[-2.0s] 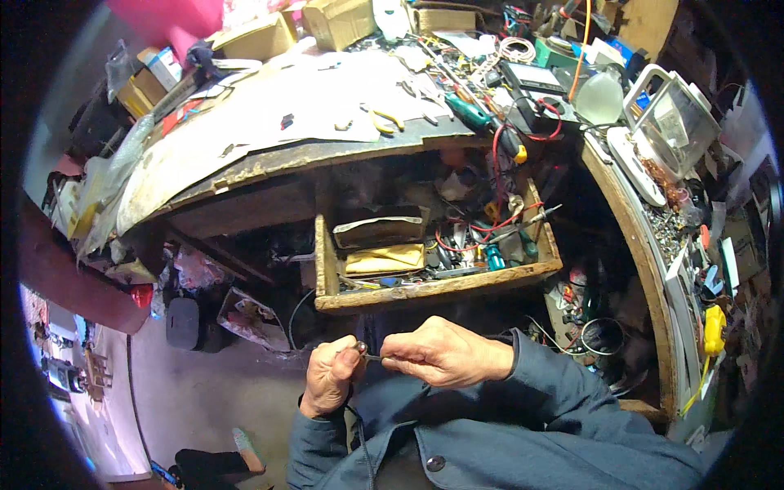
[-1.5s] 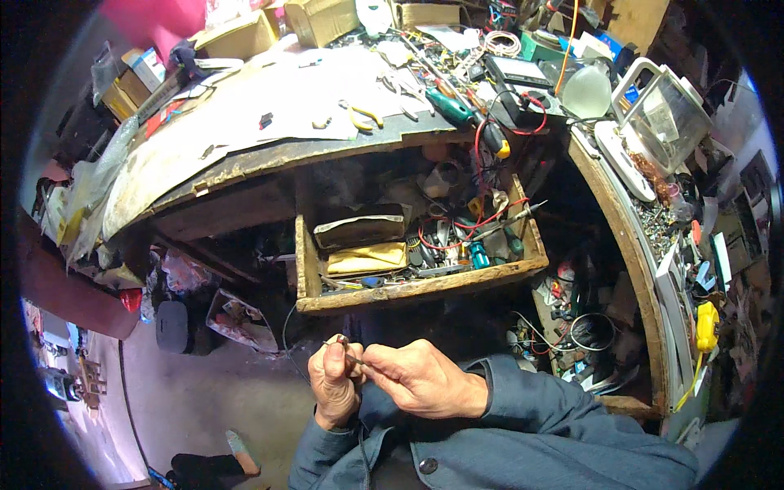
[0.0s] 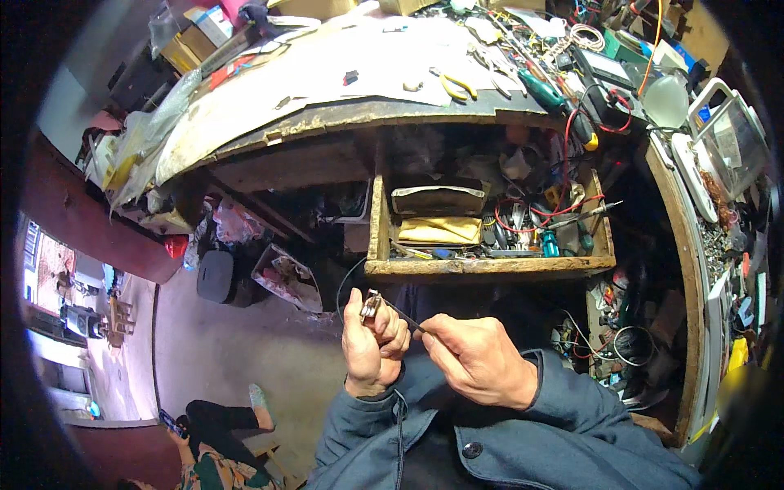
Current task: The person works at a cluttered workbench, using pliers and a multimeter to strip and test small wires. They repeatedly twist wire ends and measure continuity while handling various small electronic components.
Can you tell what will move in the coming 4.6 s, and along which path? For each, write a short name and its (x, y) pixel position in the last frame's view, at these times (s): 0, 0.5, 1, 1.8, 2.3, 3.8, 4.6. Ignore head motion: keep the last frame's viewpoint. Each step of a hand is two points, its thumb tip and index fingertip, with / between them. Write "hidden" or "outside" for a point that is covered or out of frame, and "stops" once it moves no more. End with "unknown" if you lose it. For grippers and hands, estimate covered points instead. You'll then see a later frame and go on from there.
small metal switch component: (370, 306) (372, 308) (372, 311) (398, 322) (388, 320) stops
thin metal needle file: (405, 317) (398, 325) (398, 329) (396, 324) (391, 327) (395, 331) (393, 333)
left hand: (348, 288)/(373, 330) (354, 288)/(375, 326) (354, 293)/(376, 325) (380, 313)/(399, 330) (361, 312)/(390, 331) (367, 305)/(383, 326) (367, 313)/(388, 330)
right hand: (427, 340)/(427, 336) (414, 345)/(414, 339) (414, 349)/(415, 345) (410, 342)/(415, 340) (401, 344)/(401, 337) (406, 345)/(408, 346) (398, 344)/(408, 345)

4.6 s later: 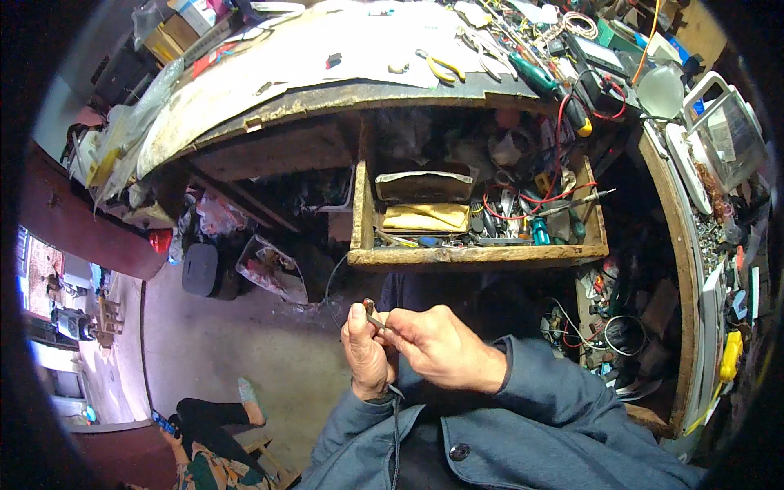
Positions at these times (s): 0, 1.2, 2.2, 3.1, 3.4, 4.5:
small metal switch component: (369, 307) (382, 307) (393, 333) (421, 382) (411, 350) (381, 247)
thin metal needle file: (379, 325) (391, 312) (409, 347) (435, 394) (428, 364) (403, 262)
left hand: (351, 304)/(374, 321) (367, 298)/(376, 323) (372, 331)/(395, 340) (426, 381)/(435, 390) (332, 364)/(355, 390) (378, 260)/(388, 243)
right hand: (384, 336)/(395, 337) (402, 321)/(416, 315) (424, 361)/(428, 354) (463, 411)/(463, 401) (502, 376)/(496, 365) (436, 288)/(426, 275)

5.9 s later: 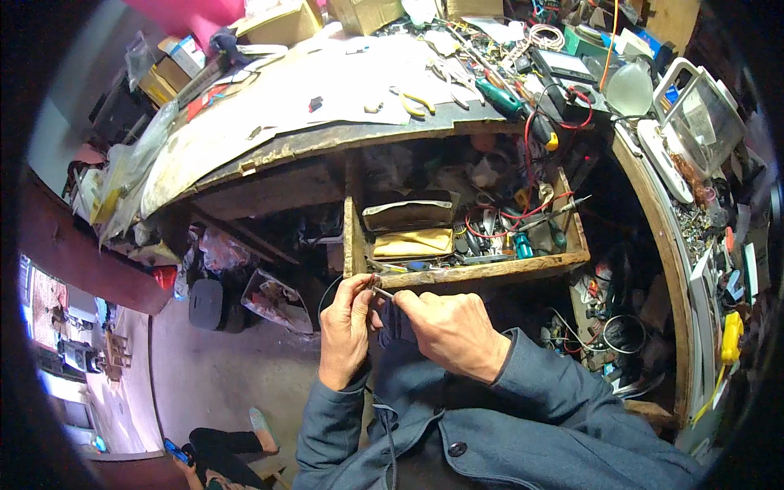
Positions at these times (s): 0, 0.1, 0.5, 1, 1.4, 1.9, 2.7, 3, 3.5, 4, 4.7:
thin metal needle file: (385, 294) (384, 292) (385, 290) (383, 285) (377, 287) (380, 289) (376, 285) (377, 286) (376, 286) (418, 291) (380, 291)
left hand: (370, 292)/(373, 279) (372, 291)/(373, 275) (374, 295)/(371, 273) (370, 288)/(368, 269) (365, 290)/(367, 269) (370, 293)/(372, 272) (366, 294)/(369, 268) (369, 295)/(371, 270) (365, 298)/(369, 272) (361, 289)/(363, 269) (360, 287)/(358, 271)
right hand: (420, 317)/(408, 304) (418, 316)/(406, 303) (414, 317)/(405, 303) (406, 310)/(400, 296) (407, 314)/(398, 298) (410, 318)/(388, 294) (404, 309)/(388, 290) (407, 306)/(389, 288) (405, 306)/(386, 287) (447, 315)/(437, 307) (404, 312)/(406, 306)

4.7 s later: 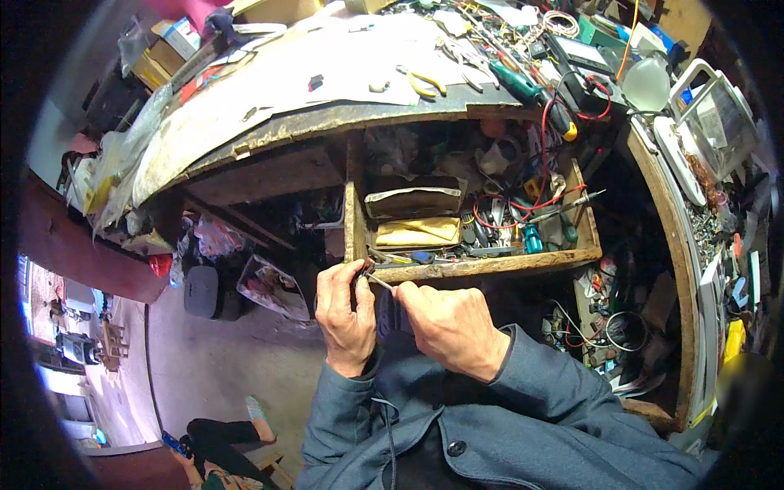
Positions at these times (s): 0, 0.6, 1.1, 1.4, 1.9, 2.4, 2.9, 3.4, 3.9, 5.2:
small metal switch component: (368, 267) (369, 267) (370, 267) (369, 267) (382, 268) (387, 276) (394, 270) (396, 270) (404, 274) hidden
thin metal needle file: (383, 284) (374, 280) (372, 276) (370, 276) (386, 278) (391, 284) (395, 278) (397, 283) (407, 285) hidden
left hand: (362, 279)/(360, 261) (365, 283)/(365, 262) (363, 286)/(364, 261) (361, 283)/(362, 262) (372, 285)/(371, 265) (381, 291)/(381, 270) (381, 289)/(390, 258) (387, 289)/(390, 261) (397, 294)/(400, 268) (368, 396)/(377, 398)
right hand: (408, 307)/(411, 300) (401, 305)/(395, 294) (390, 298)/(383, 276) (393, 293)/(385, 275) (406, 302)/(401, 293) (414, 305)/(411, 294) (422, 296)/(413, 280) (420, 311)/(411, 290) (439, 311)/(425, 290) (470, 418)/(471, 401)

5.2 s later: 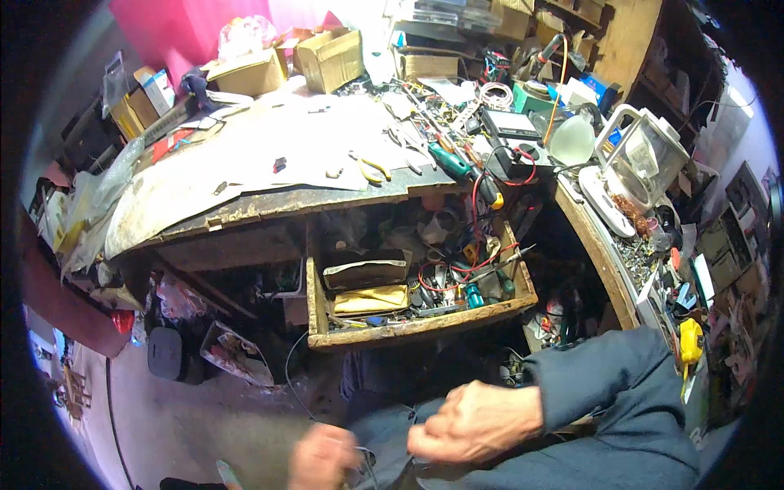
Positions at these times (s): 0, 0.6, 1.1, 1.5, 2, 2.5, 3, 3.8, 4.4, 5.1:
small metal switch component: hidden (321, 348) (341, 265) (342, 267) (343, 269) (342, 270) (337, 275) (345, 281) stops
silver long-nose pliers: (407, 148) (407, 148) (407, 148) (407, 148) (396, 134) (432, 176) (386, 290) (381, 288) (379, 291) (383, 286)
left hand: (343, 441)/(351, 443) (333, 348)/(326, 322) (347, 271)/(344, 259) (349, 276)/(340, 265) (350, 277)/(341, 267) (354, 279)/(336, 249) (353, 279)/(338, 251) (356, 288)/(347, 261) (354, 291)/(350, 271) (356, 289)/(348, 264)
right hand: (436, 448)/(434, 433) (415, 305)/(420, 299) (433, 215)/(440, 216) (405, 154)/(418, 151) (414, 139)/(418, 139) (459, 182)/(449, 182) (420, 318)/(422, 300) (410, 315)/(409, 299) (410, 311)/(405, 300) (406, 301)/(407, 293)

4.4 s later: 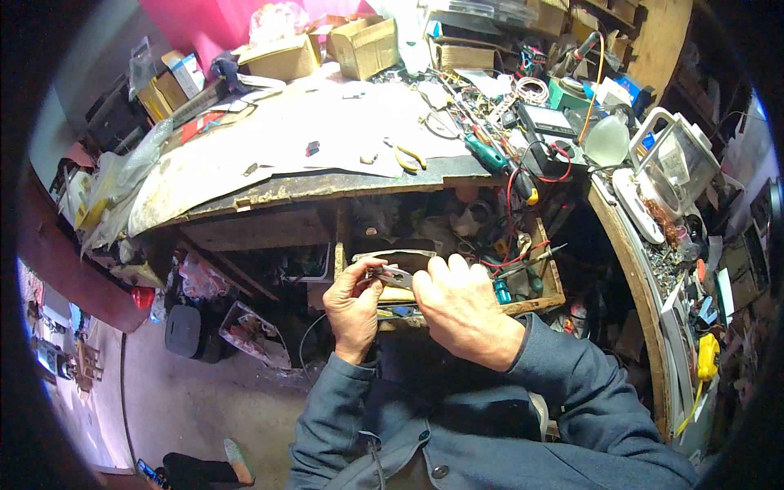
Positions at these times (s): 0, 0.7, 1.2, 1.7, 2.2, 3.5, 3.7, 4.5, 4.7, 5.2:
small metal switch component: (372, 273) (375, 270) (376, 274) (375, 273) (388, 269) (394, 272) (397, 272) (394, 266) (387, 258) (368, 258)
silver long-nose pliers: (408, 281) (412, 275) (410, 276) (410, 276) (441, 268) (416, 275) (416, 275) (447, 192) (442, 151) (447, 155)
left hand: (382, 279)/(379, 259) (384, 277)/(378, 252) (383, 280)/(380, 259) (384, 278)/(379, 257) (397, 276)/(386, 265) (394, 282)/(396, 259) (396, 280)/(398, 260) (395, 274)/(389, 256) (389, 266)/(384, 254) (375, 261)/(374, 256)
right hand: (437, 302)/(433, 291) (434, 293)/(435, 284) (437, 289)/(435, 282) (437, 290)/(435, 282) (464, 289)/(467, 276) (440, 285)/(446, 277) (440, 287)/(447, 278) (467, 211)/(470, 203) (451, 163)/(457, 161) (521, 261)/(522, 256)

